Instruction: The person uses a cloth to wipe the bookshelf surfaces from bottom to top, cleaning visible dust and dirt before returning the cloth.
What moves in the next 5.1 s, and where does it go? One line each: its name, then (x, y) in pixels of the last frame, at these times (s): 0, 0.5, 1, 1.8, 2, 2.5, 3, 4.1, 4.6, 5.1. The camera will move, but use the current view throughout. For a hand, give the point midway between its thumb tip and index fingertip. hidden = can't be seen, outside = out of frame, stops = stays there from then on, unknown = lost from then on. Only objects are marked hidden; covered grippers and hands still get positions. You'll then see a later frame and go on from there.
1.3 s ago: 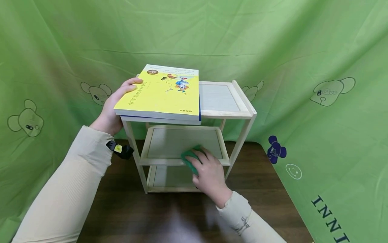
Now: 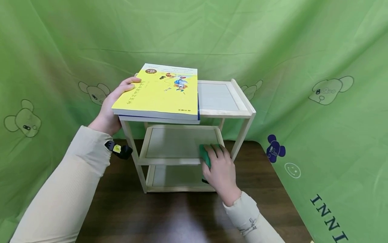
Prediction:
green cloth with black trim: (210, 156) (201, 154) (180, 157) (199, 153) (206, 154) (200, 151) (186, 152) (174, 158) stops
right hand: (210, 154) (199, 152) (180, 158) (200, 154) (208, 151) (197, 151) (182, 153) (171, 163) (172, 163) (176, 161)

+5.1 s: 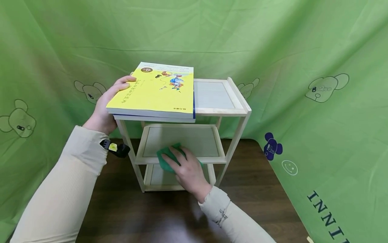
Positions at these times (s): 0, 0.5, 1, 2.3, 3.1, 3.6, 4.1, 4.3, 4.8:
green cloth with black trim: (172, 157) (182, 158) (195, 158) (212, 169) (229, 172) (232, 159) (230, 159) (231, 157) (233, 153)
right hand: (173, 160) (186, 162) (198, 162) (218, 174) (237, 170) (244, 152) (238, 150) (239, 147) (241, 141)

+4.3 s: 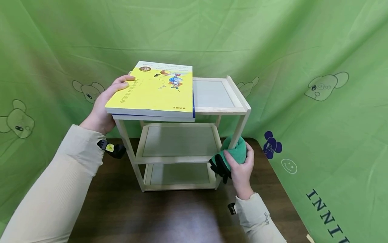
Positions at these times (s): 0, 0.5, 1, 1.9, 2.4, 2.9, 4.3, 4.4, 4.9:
green cloth with black trim: (230, 157) (232, 152) (237, 142) (241, 134) (241, 136) (242, 137) (234, 147) (234, 148) (234, 157)
right hand: (239, 147) (241, 140) (246, 130) (247, 119) unknown

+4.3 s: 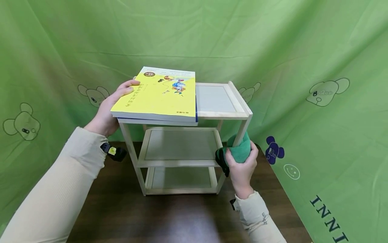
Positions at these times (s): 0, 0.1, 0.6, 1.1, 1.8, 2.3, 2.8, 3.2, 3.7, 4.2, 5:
green cloth with black trim: (236, 151) (235, 152) (236, 161) (235, 167) (223, 167) (201, 162) (176, 153) (157, 152) (143, 152) (137, 151) (133, 142)
right hand: (242, 145) (242, 146) (244, 155) (243, 162) (231, 162) (208, 154) (179, 143) (159, 143) (142, 141) (136, 139) (131, 127)

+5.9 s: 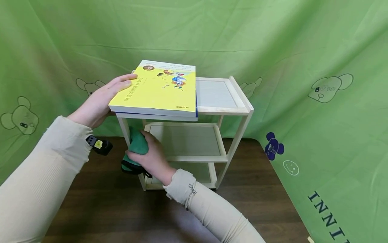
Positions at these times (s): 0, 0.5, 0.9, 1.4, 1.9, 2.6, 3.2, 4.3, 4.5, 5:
green cloth with black trim: (136, 149) (138, 152) (139, 151) (139, 140) (140, 138) (139, 148) (141, 150) (132, 135) (132, 134) (134, 141)
right hand: (133, 142) (134, 146) (136, 140) (134, 124) (134, 125) (135, 139) (136, 144) (130, 118) (130, 120) (133, 134)

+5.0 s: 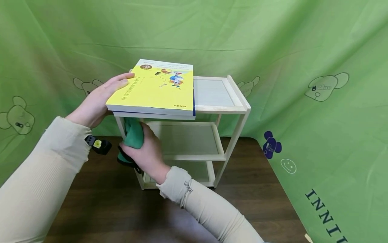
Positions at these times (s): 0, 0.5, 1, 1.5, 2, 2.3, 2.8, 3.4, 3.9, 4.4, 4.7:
green cloth with black trim: (132, 140) (134, 145) (139, 149) (153, 155) (170, 167) (176, 170) (191, 171) (217, 150) (231, 123) (229, 98) (222, 89)
right hand: (130, 133) (133, 142) (138, 145) (150, 152) (167, 163) (173, 167) (190, 168) (219, 148) (234, 121) (229, 93) (221, 79)

